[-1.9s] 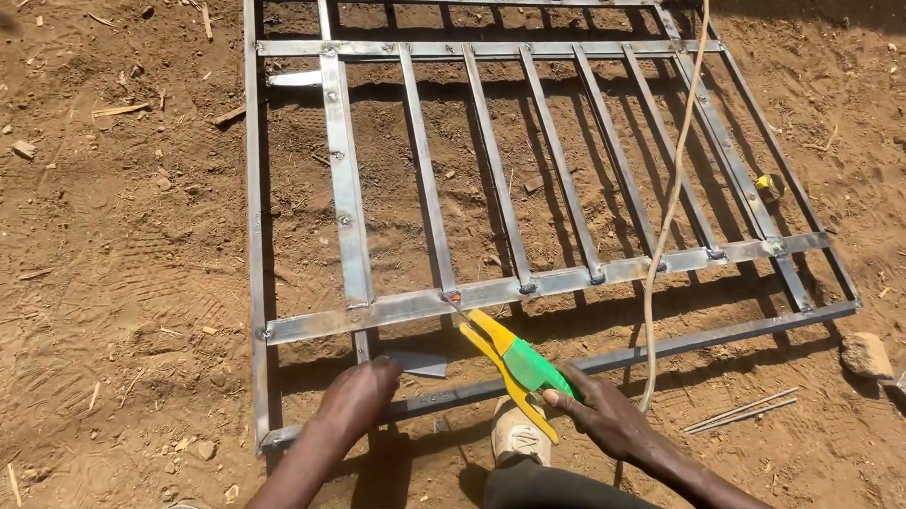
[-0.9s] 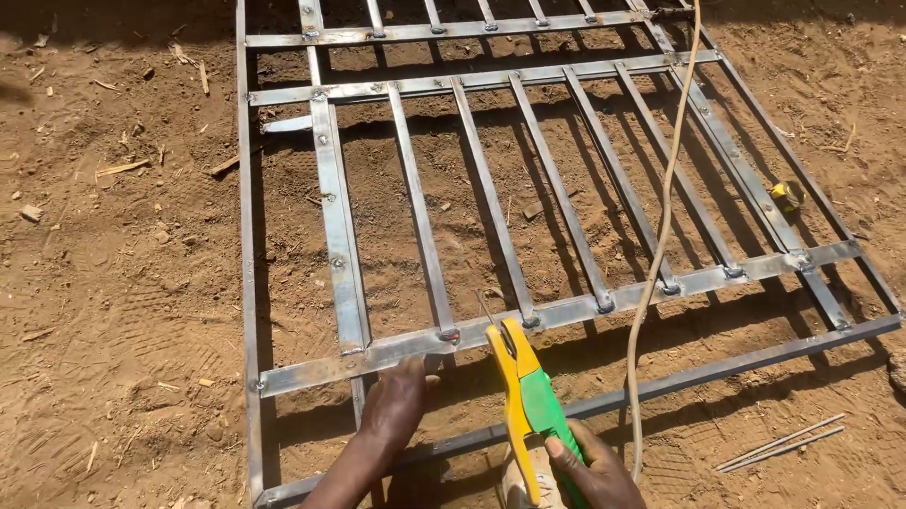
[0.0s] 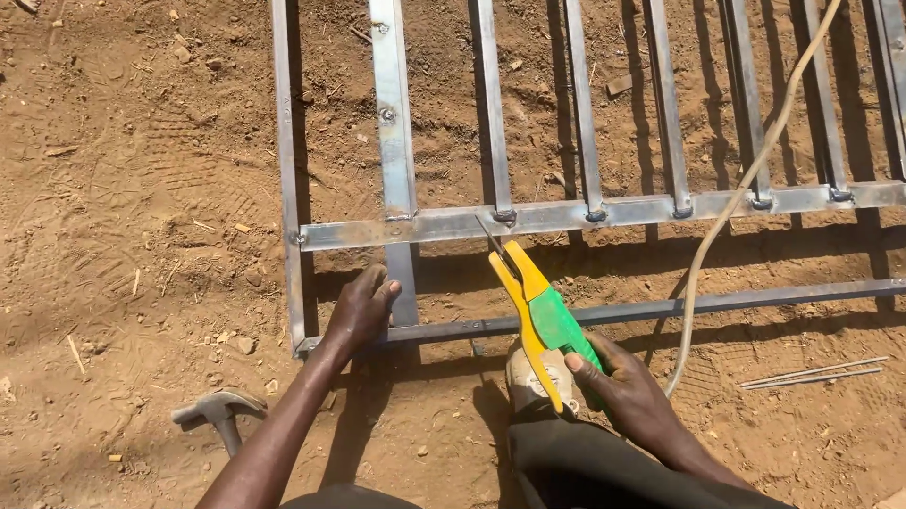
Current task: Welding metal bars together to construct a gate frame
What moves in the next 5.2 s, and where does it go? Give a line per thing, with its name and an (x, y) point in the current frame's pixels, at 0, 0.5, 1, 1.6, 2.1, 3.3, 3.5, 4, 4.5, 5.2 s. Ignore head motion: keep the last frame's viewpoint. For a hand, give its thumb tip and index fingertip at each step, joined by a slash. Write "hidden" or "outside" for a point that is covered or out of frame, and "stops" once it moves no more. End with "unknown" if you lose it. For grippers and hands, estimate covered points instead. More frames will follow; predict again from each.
yellow and green electrode holder: (545, 317) (527, 330) (528, 332) (518, 331) (515, 332) (459, 276) (454, 268) (431, 253) (417, 245) (416, 246)
short flat metal strip: (402, 286) (400, 286) (402, 285) (401, 286) (400, 286) (300, 251) (353, 289) (330, 236) (331, 227) (329, 228)
left hand: (397, 283)/(382, 294) (395, 280)/(388, 275) (398, 283)/(385, 293) (396, 284)/(386, 294) (394, 283)/(386, 294) (306, 255)/(296, 254) (368, 308)/(342, 304) (321, 269)/(322, 258) (322, 263)/(325, 254) (333, 266)/(328, 240)
right hand: (573, 358)/(566, 329) (558, 370)/(556, 336) (557, 370)/(550, 348) (546, 369)/(537, 347) (546, 371)/(541, 345) (486, 299)/(493, 280) (474, 288)/(484, 269) (464, 269)/(455, 265) (446, 253)/(445, 252) (442, 255)/(442, 260)

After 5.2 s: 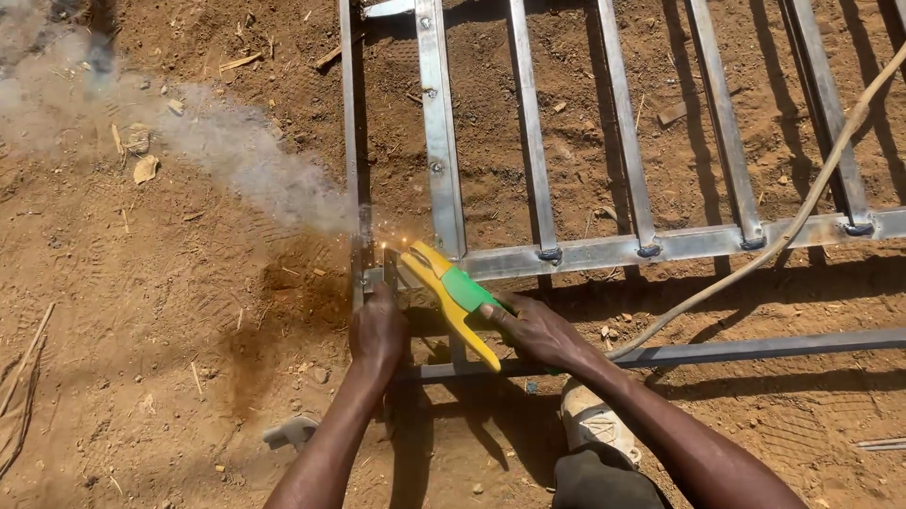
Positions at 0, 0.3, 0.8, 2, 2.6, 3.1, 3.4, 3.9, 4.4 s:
right hand: (481, 302)/(486, 304) (473, 299)/(485, 297) (474, 299)/(480, 300) (476, 293)/(476, 295) (474, 293)/(475, 301) (485, 296)/(484, 304) (496, 294)/(490, 300) (480, 290)/(476, 300) (470, 287)/(474, 299)

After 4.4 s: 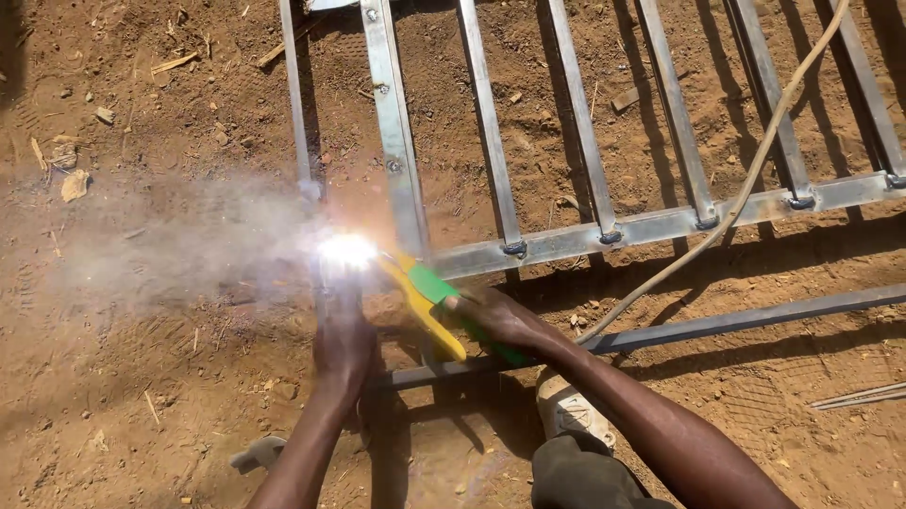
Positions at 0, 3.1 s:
yellow and green electrode holder: (435, 297) (547, 344)
left hand: (350, 318)/(361, 309) (418, 336)/(406, 354)
right hand: (432, 291)/(439, 303) (576, 364)/(578, 352)

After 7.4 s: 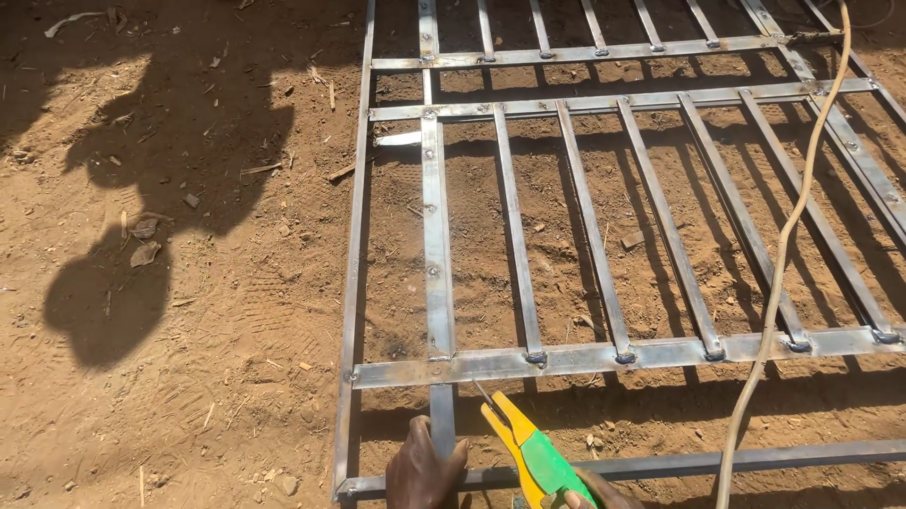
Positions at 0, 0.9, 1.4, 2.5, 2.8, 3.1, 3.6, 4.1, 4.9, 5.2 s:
yellow and green electrode holder: (538, 458) (551, 474) (543, 460) (467, 378) (463, 385) stops
short flat metal strip: (442, 421) (445, 415) (387, 420) (389, 364) (391, 365) hidden hidden hidden hidden hidden
left hand: (467, 444)/(431, 433) (462, 439)/(436, 435) (392, 422)/(401, 444) (383, 393)/(384, 409) (381, 391)/(383, 397) (394, 407)/(384, 415) (416, 376)/(401, 395) (400, 387)/(392, 403) (418, 373)/(403, 392) (410, 379)/(400, 397)
right hand: (566, 481)/(564, 467) outside/(586, 475) (579, 494)/(574, 459) (495, 389)/(488, 407) (490, 385)/(482, 406) (475, 379)/(479, 413) (488, 387)/(480, 405) (485, 384)/(480, 406) (485, 389)/(476, 400) (482, 387)/(475, 401)

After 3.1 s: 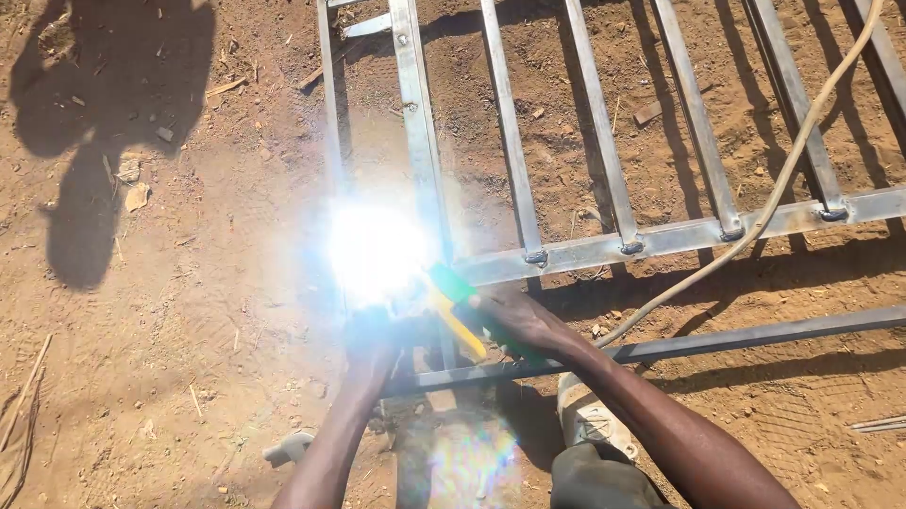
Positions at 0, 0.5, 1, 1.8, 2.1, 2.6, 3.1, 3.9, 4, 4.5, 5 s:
yellow and green electrode holder: (453, 298) (452, 296) (451, 295) (453, 295) (454, 296) (455, 294) (454, 294) (559, 348) (563, 356) (554, 362) (538, 361)
left hand: (399, 320)/(390, 328) (405, 292)/(395, 310) (397, 302)/(393, 317) (405, 290)/(396, 308) (399, 295)/(395, 313) (391, 311)/(393, 310) (387, 317)/(394, 317) (444, 347)/(434, 356) stops
right hand: (460, 290)/(472, 320) (474, 296)/(472, 313) (475, 293)/(474, 313) (475, 297)/(471, 308) (474, 296)/(470, 309) (471, 295)/(473, 306) (475, 294)/(475, 302) (588, 369)/(581, 350) (589, 375)/(575, 356) (580, 380)/(570, 369) (563, 382)/(562, 363)

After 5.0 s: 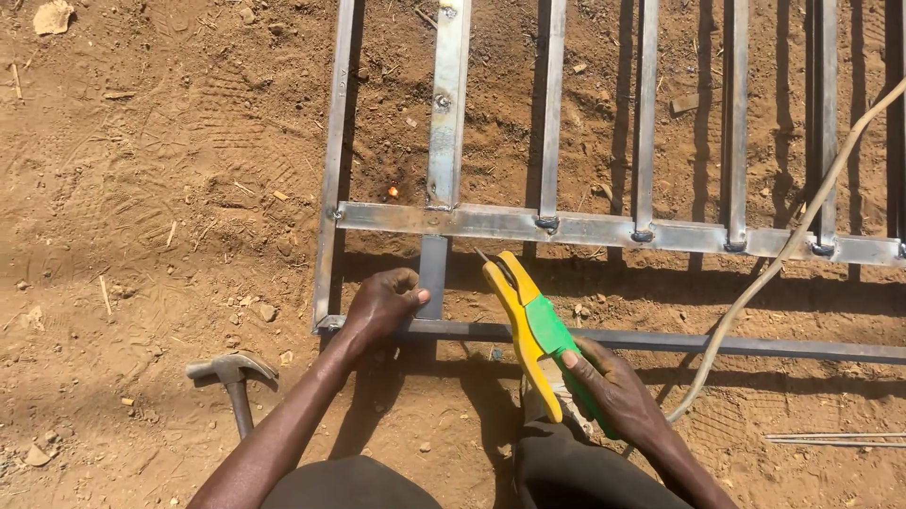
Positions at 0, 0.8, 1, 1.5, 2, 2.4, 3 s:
yellow and green electrode holder: (539, 329) (486, 305) (485, 306) (482, 308) (484, 311) (484, 310) (519, 329)
right hand: (571, 355)/(558, 336) (515, 345)/(528, 306) (513, 344)/(522, 303) (510, 344)/(520, 305) (512, 347)/(518, 309) (512, 348)/(523, 309) (550, 374)/(562, 332)

